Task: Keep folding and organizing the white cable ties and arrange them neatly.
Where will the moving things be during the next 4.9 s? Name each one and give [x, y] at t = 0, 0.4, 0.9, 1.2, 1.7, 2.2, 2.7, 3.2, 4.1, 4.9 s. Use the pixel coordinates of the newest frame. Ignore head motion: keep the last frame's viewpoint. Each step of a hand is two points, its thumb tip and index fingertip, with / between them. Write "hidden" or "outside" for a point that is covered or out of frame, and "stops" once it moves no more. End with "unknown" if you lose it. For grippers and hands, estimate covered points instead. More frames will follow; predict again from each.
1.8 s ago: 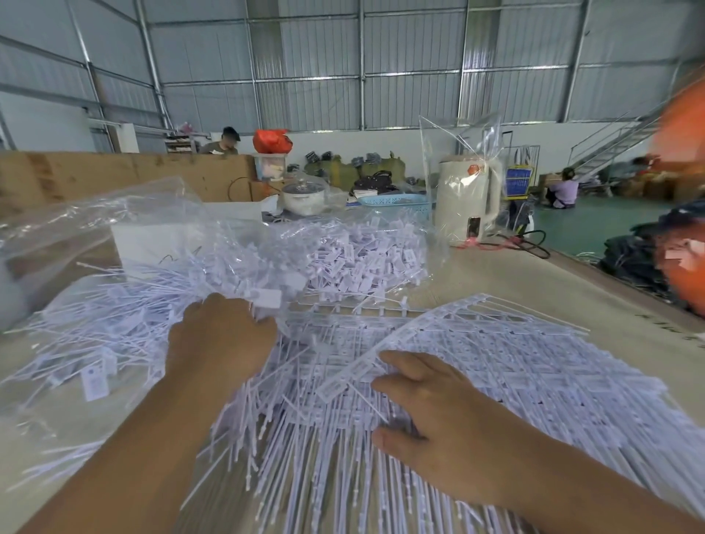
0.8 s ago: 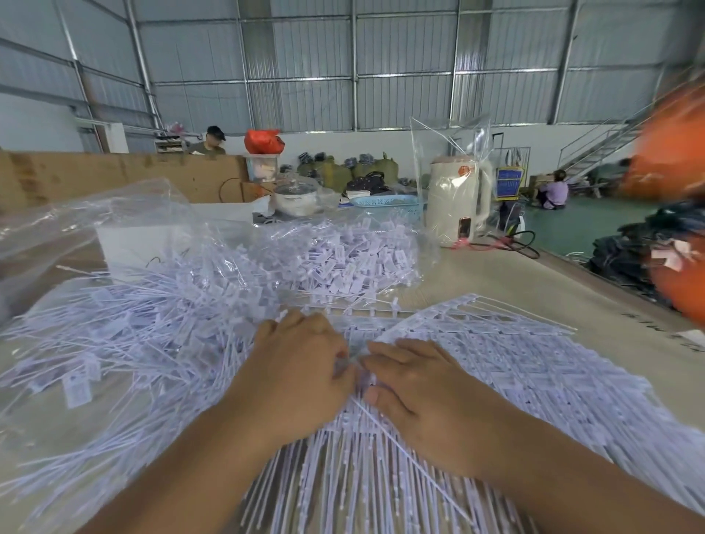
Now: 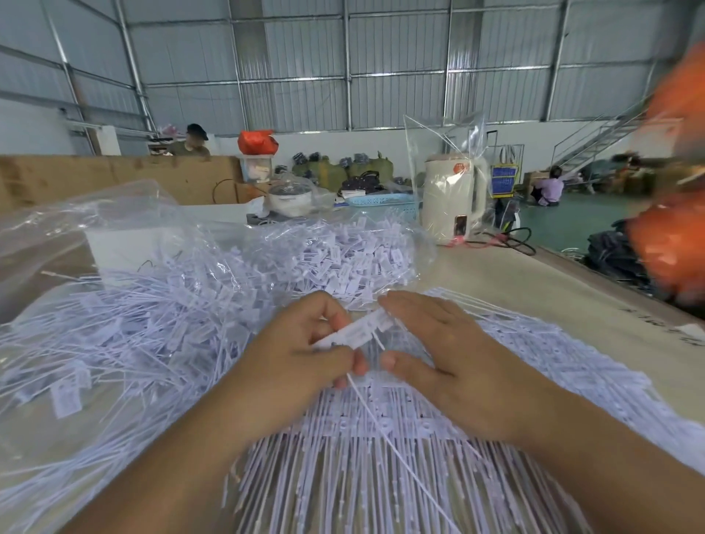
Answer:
strip of white cable ties: [377, 323] [398, 297] [386, 287] [404, 272] [402, 290] [376, 299] [360, 255] [397, 249] [400, 257] [400, 233]
left hand: [353, 351]/[350, 342] [350, 312]/[354, 312] [322, 302]/[311, 294] [330, 306]/[308, 293] [326, 319]/[336, 331] [352, 348]/[344, 352] [316, 291]/[332, 302] [327, 349]/[353, 307] [314, 341]/[348, 312] [333, 307]/[356, 278]
right hand: [387, 354]/[376, 286] [410, 312]/[397, 274] [397, 305]/[389, 273] [434, 306]/[418, 261] [452, 328]/[419, 278] [418, 325]/[382, 296] [422, 322]/[412, 304] [447, 325]/[432, 296] [434, 312]/[404, 298] [464, 298]/[435, 263]

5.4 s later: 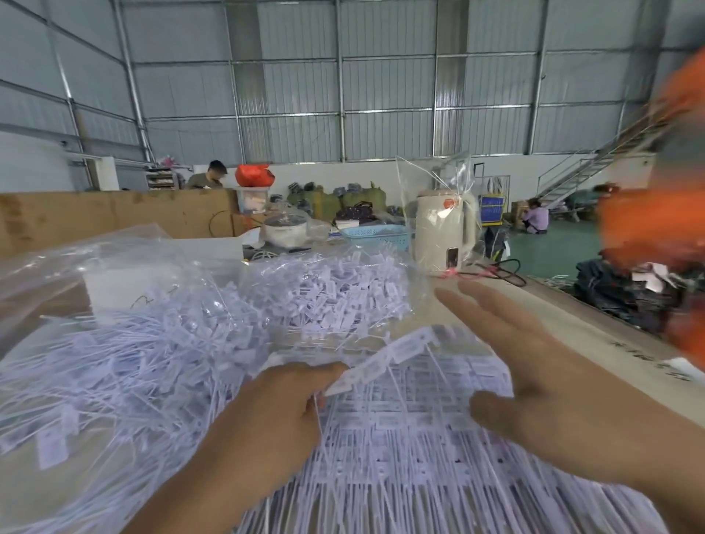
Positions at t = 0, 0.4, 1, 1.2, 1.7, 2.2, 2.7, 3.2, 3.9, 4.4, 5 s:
strip of white cable ties: [410, 346] [383, 376] [383, 402] [381, 411] [376, 385] [395, 358] [403, 421] [392, 386] [377, 389] [390, 396] [382, 398]
left hand: [315, 383]/[354, 345] [347, 392]/[362, 372] [380, 408]/[360, 407] [390, 418]/[368, 420] [358, 354]/[351, 402] [316, 336]/[309, 356] [401, 406]/[396, 416] [381, 377]/[383, 403] [365, 368]/[375, 397] [370, 374]/[379, 399] [409, 394]/[419, 413]
right hand: [448, 388]/[439, 264] [405, 371]/[407, 373] [386, 429]/[395, 393] [360, 427]/[383, 417] [361, 396]/[377, 399] [380, 373]/[409, 387] [353, 435]/[350, 360] [375, 397]/[413, 397] [380, 411]/[417, 410] [391, 415]/[428, 415] [375, 420]/[361, 365]

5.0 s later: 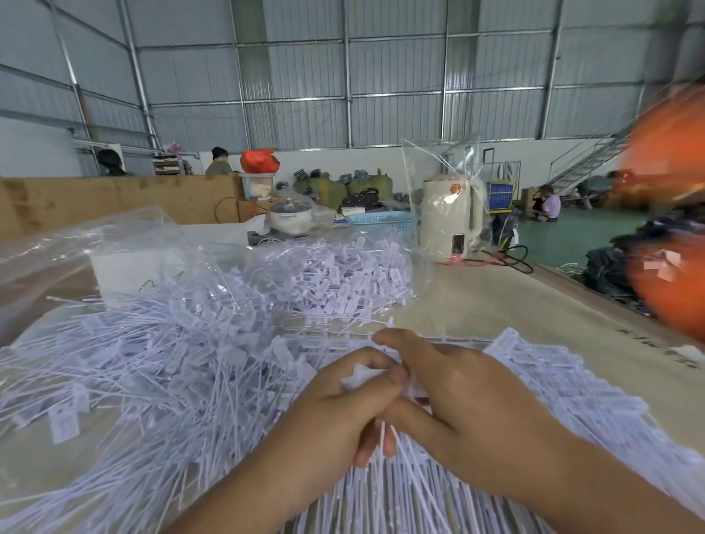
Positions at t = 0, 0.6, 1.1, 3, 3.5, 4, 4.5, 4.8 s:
strip of white cable ties: [380, 378] [392, 369] [385, 348] [303, 346] [320, 352] [336, 358] [352, 365] [380, 371]
left hand: [406, 374]/[416, 392] [404, 356]/[388, 370] [350, 330]/[376, 340] [308, 318]/[303, 313] unknown
right hand: [373, 398]/[361, 347] [377, 376]/[408, 400] [402, 341]/[415, 343] [409, 322]/[428, 360] unknown

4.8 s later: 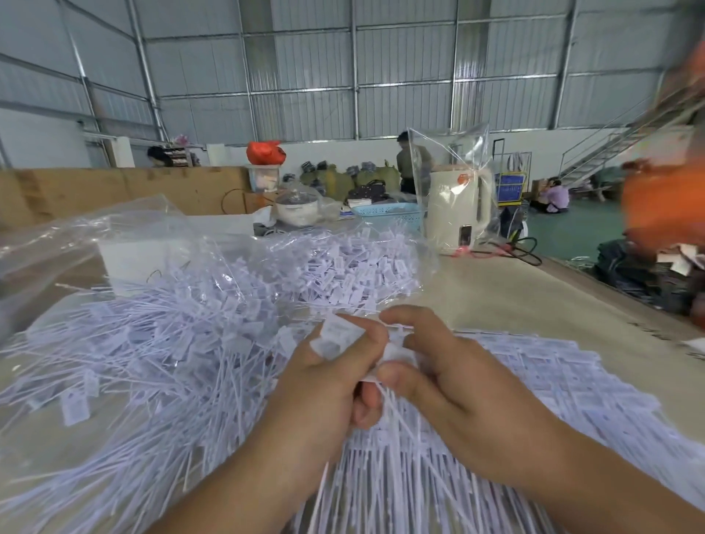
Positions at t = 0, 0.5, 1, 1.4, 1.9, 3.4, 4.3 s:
strip of white cable ties: [380, 358] [379, 373] [377, 352] [340, 336] [365, 352] [357, 351] [360, 348]
left hand: [389, 334]/[386, 340] [398, 350]/[383, 353] [382, 329]/[381, 329] [342, 311]/[345, 316] [402, 375]/[399, 369] [403, 357]/[390, 348] [373, 329]/[361, 330]
right hand: [382, 370]/[373, 319] [384, 387]/[406, 401] [375, 361]/[436, 382] [427, 318]/[445, 338] [368, 402]/[360, 308] [374, 402]/[363, 301] [375, 364]/[412, 396]

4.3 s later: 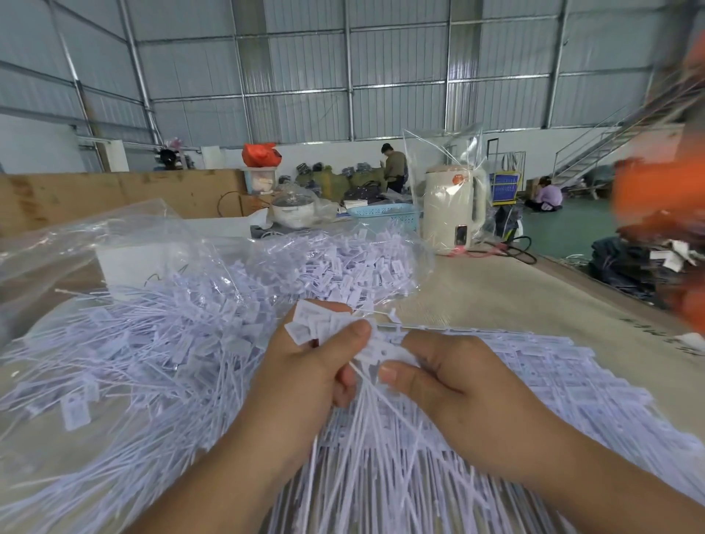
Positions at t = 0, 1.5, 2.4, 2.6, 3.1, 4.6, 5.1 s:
strip of white cable ties: [361, 347] [360, 345] [367, 359] [378, 359] [375, 339] hidden hidden
left hand: [373, 328]/[362, 329] [370, 336]/[350, 351] [364, 304]/[385, 338] [371, 320]/[393, 329] [411, 338]/[397, 307] [308, 360]/[320, 333] [361, 378]/[338, 382]
right hand: [376, 362]/[413, 393] [376, 363]/[415, 393] [357, 380]/[351, 362] [360, 381]/[354, 360] [375, 373]/[363, 346] [413, 394]/[370, 366] [426, 371]/[390, 356]

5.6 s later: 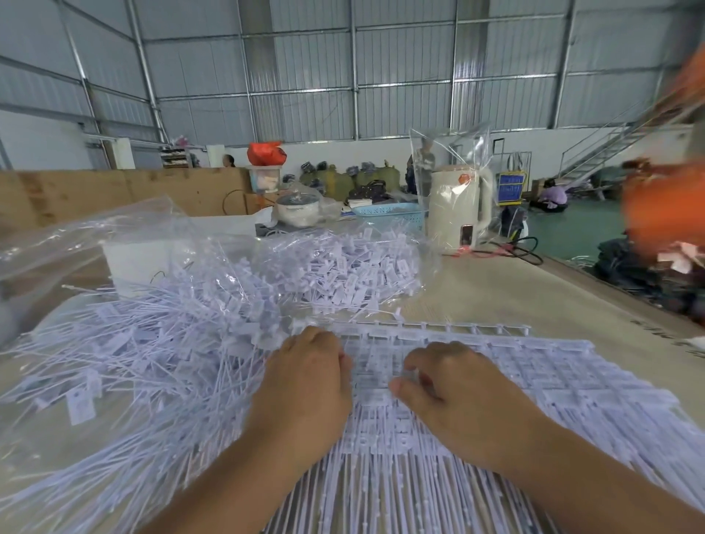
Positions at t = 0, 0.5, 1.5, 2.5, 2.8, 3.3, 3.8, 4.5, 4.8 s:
long strip of white cable ties: [452, 341] [441, 306] [475, 266] [486, 320] [472, 342] [456, 333] [466, 343] [458, 358] [461, 362]
left hand: [347, 343]/[345, 356] [386, 384]/[383, 364] [310, 345]/[306, 331] [361, 350]/[362, 345] [344, 349]/[355, 353] [389, 359]/[404, 355] [353, 352]/[369, 365] [367, 339]/[353, 363] [364, 351]/[355, 361]
right hand: [386, 373]/[409, 383] [442, 336]/[430, 333] [507, 296]/[496, 320] [434, 341]/[458, 355] [419, 337]/[432, 328] [414, 336]/[425, 298] [425, 337]/[427, 347] [409, 359]/[436, 375] [400, 375]/[419, 381]

